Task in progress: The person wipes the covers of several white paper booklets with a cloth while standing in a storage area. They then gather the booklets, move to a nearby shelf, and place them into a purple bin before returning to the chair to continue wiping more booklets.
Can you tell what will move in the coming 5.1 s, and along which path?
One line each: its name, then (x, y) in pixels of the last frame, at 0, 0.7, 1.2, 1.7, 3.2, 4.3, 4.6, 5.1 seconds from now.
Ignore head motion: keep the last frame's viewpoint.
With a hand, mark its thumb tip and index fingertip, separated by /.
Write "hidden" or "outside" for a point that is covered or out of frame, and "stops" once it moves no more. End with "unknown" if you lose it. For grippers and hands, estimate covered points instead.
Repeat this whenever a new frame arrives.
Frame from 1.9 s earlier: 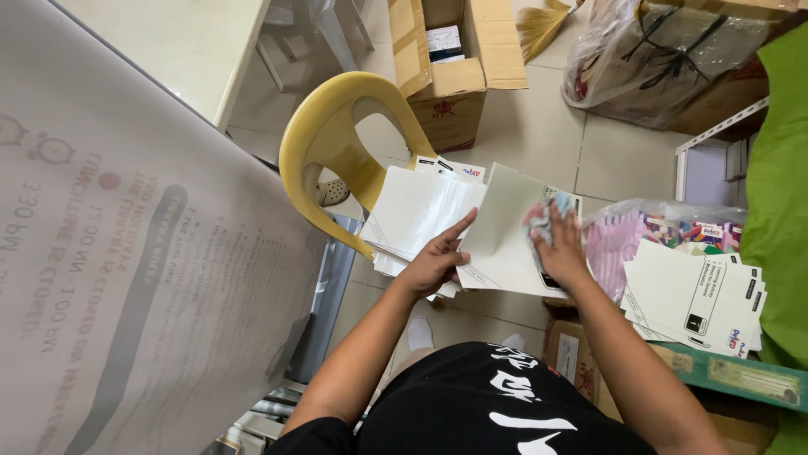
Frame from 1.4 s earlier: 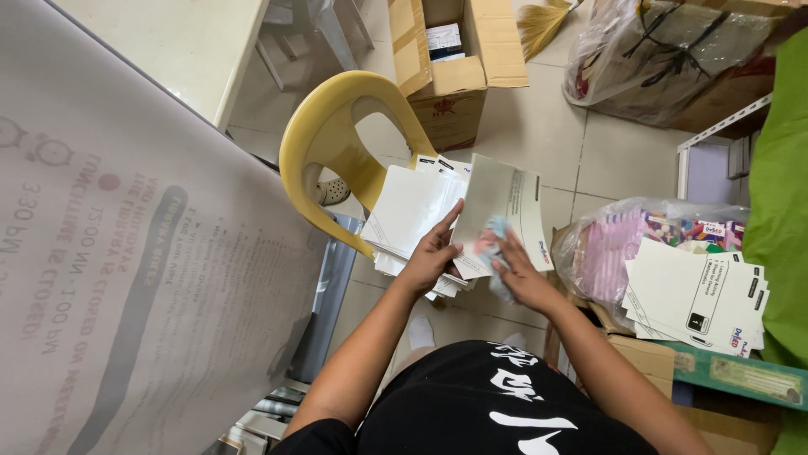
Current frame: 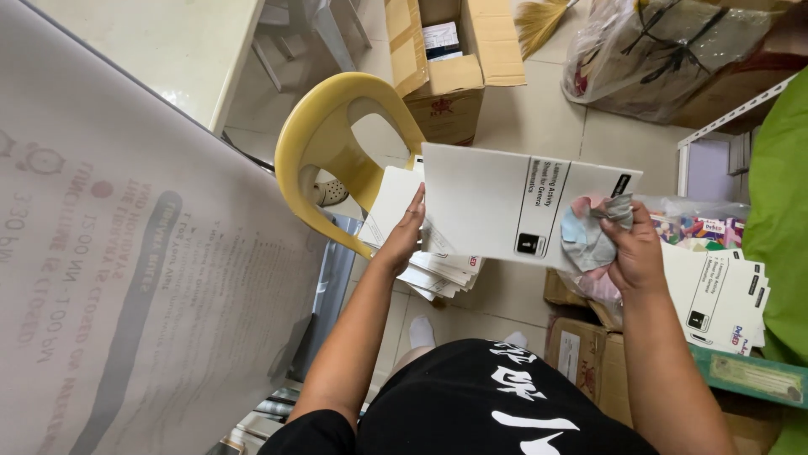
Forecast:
pink and blue cloth: (590, 231) (603, 256) (608, 250) (629, 238) (580, 251) (543, 211) (478, 226) (495, 213)
white booklet: (518, 209) (516, 250) (518, 249) (515, 236) (510, 232) (519, 237) (531, 227) (534, 234)
left hand: (423, 204)/(424, 183) (429, 218)/(433, 210) (438, 240)/(432, 215) (432, 234)/(424, 183) (432, 234)/(424, 187) (447, 230)/(447, 190) stops
right hand: (604, 222)/(617, 202) (622, 268)/(621, 268) (631, 268)/(623, 256) (634, 242)/(645, 208) (584, 240)/(593, 222) (512, 232)/(540, 193) (460, 264)/(454, 228) (468, 245)/(473, 205)

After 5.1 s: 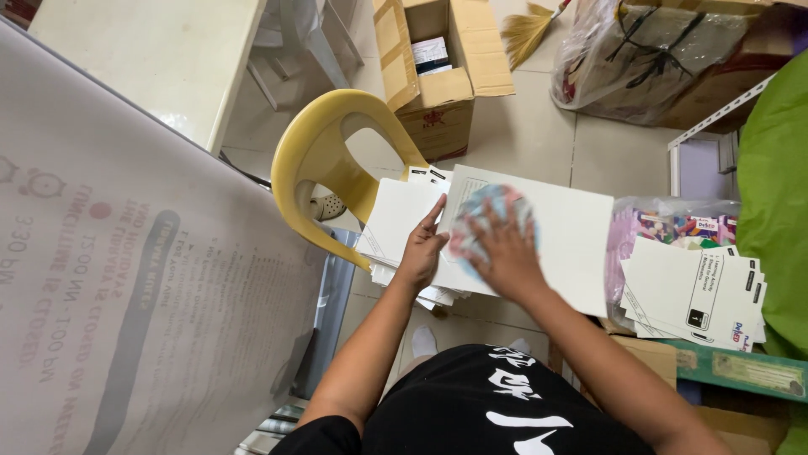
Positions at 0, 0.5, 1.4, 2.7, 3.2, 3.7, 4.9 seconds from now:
pink and blue cloth: (490, 221) (537, 212) (474, 237) (456, 229) (426, 216) stops
white booklet: (528, 240) (502, 228) (522, 238) (356, 254) (484, 170) (679, 265) (661, 287)
left hand: (448, 240)/(445, 199) (432, 234)/(426, 193) (440, 242)/(438, 200) (300, 266)/(292, 233) (443, 237)/(472, 207) (585, 256)/(611, 244) (528, 268)/(530, 255)
right hand: (463, 253)/(467, 214) (506, 233)/(522, 196) (456, 275)/(449, 239) (444, 233)/(458, 218) (544, 187)/(496, 198) (668, 287)/(659, 281) (647, 307)/(638, 321)

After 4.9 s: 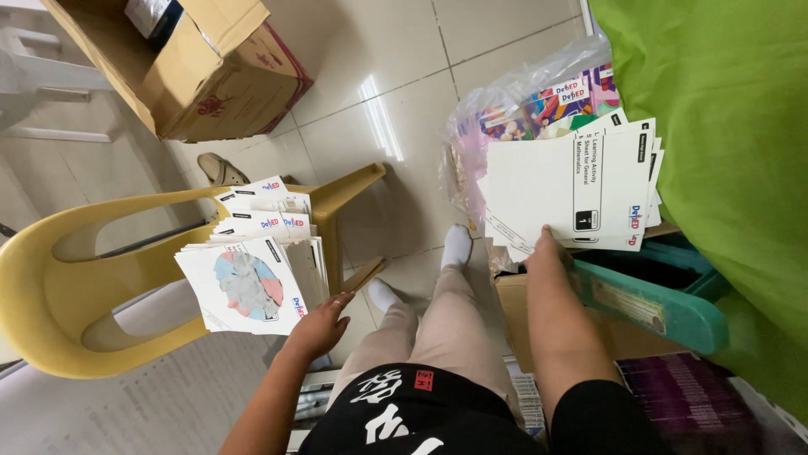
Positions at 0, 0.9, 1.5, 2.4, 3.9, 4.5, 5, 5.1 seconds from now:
white booklet: (562, 192) (572, 179) (501, 225) hidden hidden hidden hidden hidden
stack of white booklets: (593, 183) (580, 181) (501, 213) (218, 311) (248, 293) (470, 184) (432, 13) outside
left hand: (346, 320)/(350, 293) (348, 319)/(351, 294) (300, 335)/(277, 286) (170, 370)/(151, 361) (194, 345)/(156, 337) (366, 212)/(337, 194) outside outside
right hand: (547, 228)/(545, 241) (562, 213)/(558, 210) (502, 286)/(509, 254) (241, 313)/(237, 305) (321, 281)/(305, 268) (524, 226)/(520, 211) (489, 65)/(489, 55) (471, 12)/outside

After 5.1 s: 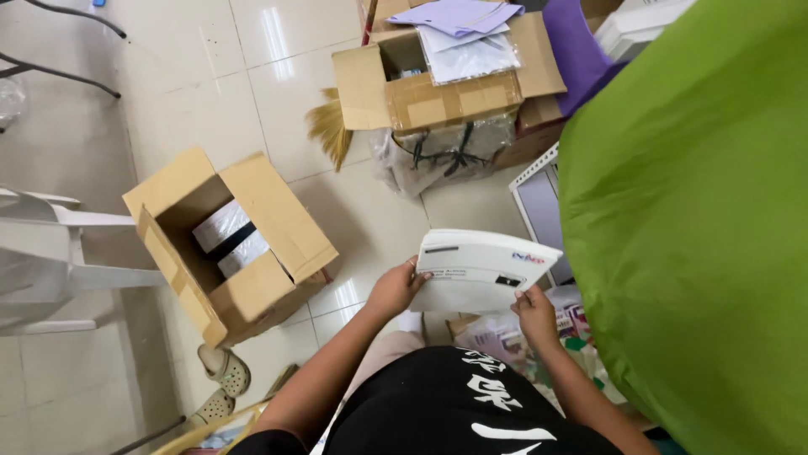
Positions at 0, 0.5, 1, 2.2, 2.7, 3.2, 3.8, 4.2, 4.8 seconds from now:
stack of white booklets: (480, 270) (416, 163) (399, 44) (383, 31) (384, 36) (381, 38) (382, 34) (374, 32) (354, 37)
bundle of lavender and white papers: (462, 35) (462, 35) (462, 35) (470, 39) (476, 65) (477, 60) (494, 88) (490, 69) outside
left hand: (429, 274)/(421, 263) (375, 162)/(373, 154) (372, 66)/(373, 62) (357, 48)/(358, 49) (358, 52)/(361, 52) (356, 54)/(359, 54) (358, 49)/(355, 54) (357, 41)/(352, 49) (338, 43)/(329, 53)
right hand: (518, 292)/(515, 282) (458, 182)/(453, 172) (472, 50)/(474, 63) (483, 78)/(489, 80) (495, 115)/(498, 116) (497, 107)/(508, 105) (532, 120)/(543, 121) (526, 103)/(536, 95) (521, 22)/(526, 21)

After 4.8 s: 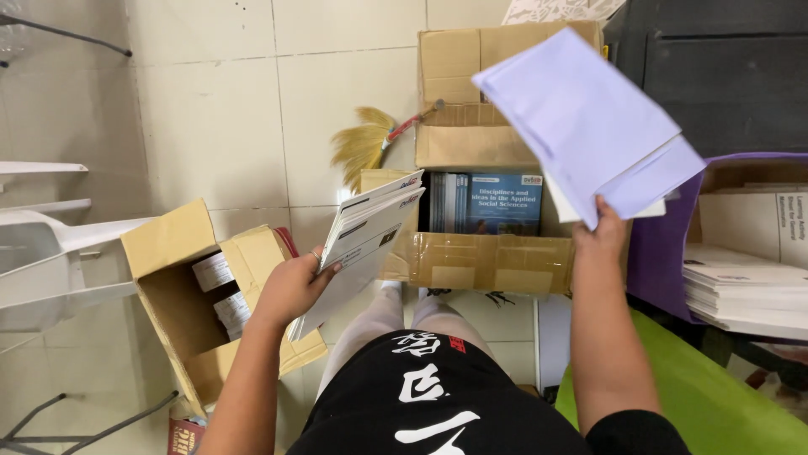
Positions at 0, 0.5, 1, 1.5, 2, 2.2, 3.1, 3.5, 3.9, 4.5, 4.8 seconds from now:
stack of white booklets: (364, 246) (356, 241) (319, 232) (317, 222) (404, 194) (452, 203) (804, 226) outside outside outside outside
bundle of lavender and white papers: (587, 124) (592, 79) (531, 104) (532, 76) stops
left hand: (338, 267)/(327, 263) (331, 265)/(320, 261) (295, 258)/(292, 255) (298, 256)/(294, 248) (367, 206)/(370, 195) (419, 202)/(425, 195) outside outside outside outside outside
right hand: (599, 198)/(608, 186) (612, 137)/(639, 114) (567, 141)/(582, 118) (612, 104)/(645, 91) (486, 223)/(486, 196) (496, 250)/(508, 218) (708, 268)/(711, 266) (796, 264)/outside (771, 237)/outside (782, 231)/outside (737, 239)/(767, 243)

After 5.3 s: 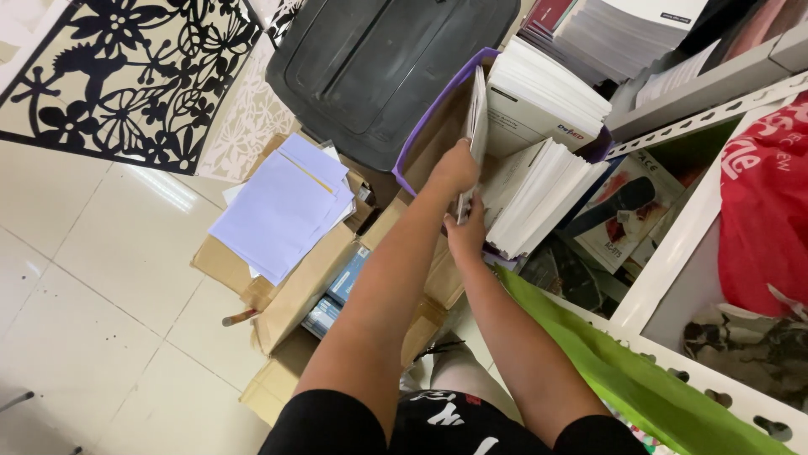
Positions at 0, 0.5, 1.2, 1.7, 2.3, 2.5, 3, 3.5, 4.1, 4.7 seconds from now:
stack of white booklets: (475, 133) (477, 133) (474, 149) (474, 144) (481, 147) (485, 152) (506, 171) (498, 165) (505, 188) (507, 191)
left hand: (469, 165)/(468, 142) (492, 140)/(463, 93) (463, 132)/(464, 102) (461, 175)/(462, 142) (485, 204)/(497, 170) (488, 211)/(501, 180) (482, 241)/(495, 182) (499, 198)/(511, 172) (488, 224)/(494, 218) (501, 242)/(501, 208)
right hand: (444, 213)/(477, 189) (471, 194)/(481, 174) (482, 201)/(493, 163) (484, 191)/(488, 161) (515, 133)/(497, 140) (493, 157)/(496, 145) (525, 189)/(542, 157) (502, 202)/(533, 175) (516, 195)/(522, 190) (520, 195)/(570, 176)

